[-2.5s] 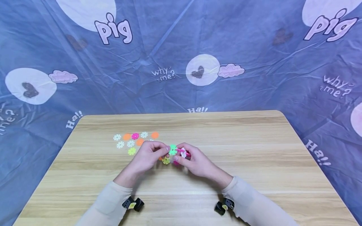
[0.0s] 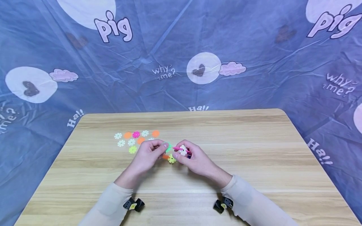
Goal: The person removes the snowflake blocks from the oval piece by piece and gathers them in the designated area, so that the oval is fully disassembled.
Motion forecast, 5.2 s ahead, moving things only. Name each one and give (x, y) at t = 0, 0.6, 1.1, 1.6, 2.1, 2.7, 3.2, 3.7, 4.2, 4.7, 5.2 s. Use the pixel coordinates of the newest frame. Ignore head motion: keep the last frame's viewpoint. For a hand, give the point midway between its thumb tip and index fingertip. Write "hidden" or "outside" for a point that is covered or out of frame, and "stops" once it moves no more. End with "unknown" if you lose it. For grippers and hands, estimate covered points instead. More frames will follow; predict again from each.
green snowflake block: (168, 148) (151, 147) (147, 147) (143, 150) stops
pink snowflake block: (178, 148) (177, 148) (177, 148) (177, 149) (176, 149) (176, 149) (175, 150) (173, 148) (172, 146) (170, 147) (168, 146)
left hand: (171, 149) (153, 147) (146, 148) (144, 150) (146, 146) (166, 148) (176, 152) (174, 151) stops

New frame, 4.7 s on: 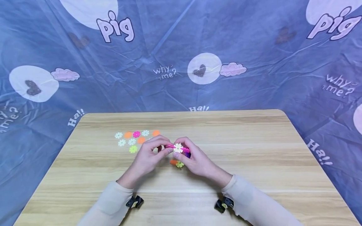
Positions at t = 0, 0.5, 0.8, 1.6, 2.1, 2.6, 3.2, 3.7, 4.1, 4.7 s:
pink snowflake block: (170, 146) (168, 146) (168, 144) (161, 138) stops
left hand: (176, 150) (175, 149) (174, 147) (162, 137) (162, 139) (163, 139) (165, 139) (171, 147) (173, 151) (173, 153)

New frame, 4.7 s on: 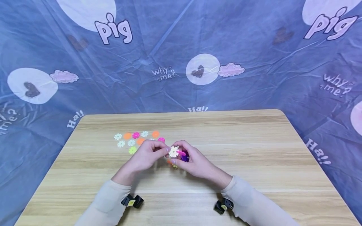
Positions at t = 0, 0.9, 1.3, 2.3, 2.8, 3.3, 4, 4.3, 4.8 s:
white snowflake block: (174, 152) (168, 146) (168, 146) (166, 146) (157, 146) (154, 146) stops
pink snowflake block: (181, 153) (175, 147) (175, 147) (173, 146) (174, 146) (173, 146) (173, 147) stops
purple snowflake block: (184, 158) (181, 150) (181, 150) (180, 149) (181, 148) (181, 149) stops
left hand: (172, 153) (169, 149) (171, 150) (168, 149) (158, 147) (156, 147) (157, 148) (157, 145) (170, 150)

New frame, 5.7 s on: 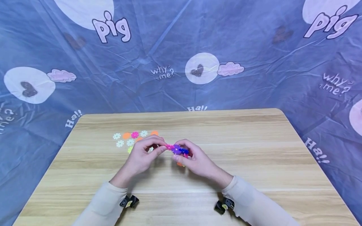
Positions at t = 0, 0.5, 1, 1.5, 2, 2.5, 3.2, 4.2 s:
pink snowflake block: (170, 148) (169, 145) (168, 144) (167, 144) (166, 143) (165, 137) (165, 133) (166, 134)
left hand: (169, 148) (167, 145) (174, 147) (173, 148) (172, 146) (168, 138) (166, 134) (167, 133)

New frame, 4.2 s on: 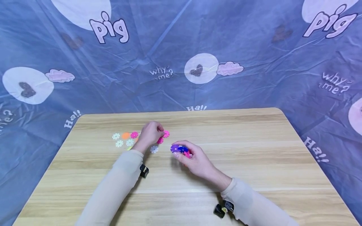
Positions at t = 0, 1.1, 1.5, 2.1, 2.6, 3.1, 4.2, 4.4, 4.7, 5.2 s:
purple snowflake block: (175, 149) (176, 147) (174, 151) (168, 150) (167, 150) (167, 151) (162, 148) (162, 148) stops
dark blue snowflake block: (183, 149) (184, 149) (182, 151) (175, 150) (174, 150) (173, 151) (175, 148) stops
left hand: (166, 133) (169, 143) (172, 154) (168, 153) (171, 152) (171, 153) (164, 147) stops

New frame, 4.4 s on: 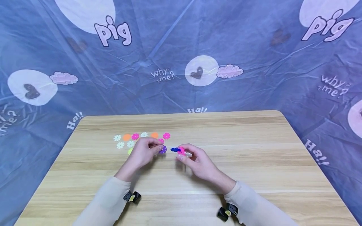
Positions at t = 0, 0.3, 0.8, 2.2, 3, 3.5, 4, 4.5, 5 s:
dark blue snowflake block: (175, 149) (176, 150) (176, 150) (175, 151) (172, 149) (171, 150) (170, 152) (168, 147) (170, 141)
left hand: (165, 148) (167, 147) (168, 148) (175, 153) (173, 151) (176, 154) (176, 155) (173, 150) (172, 143)

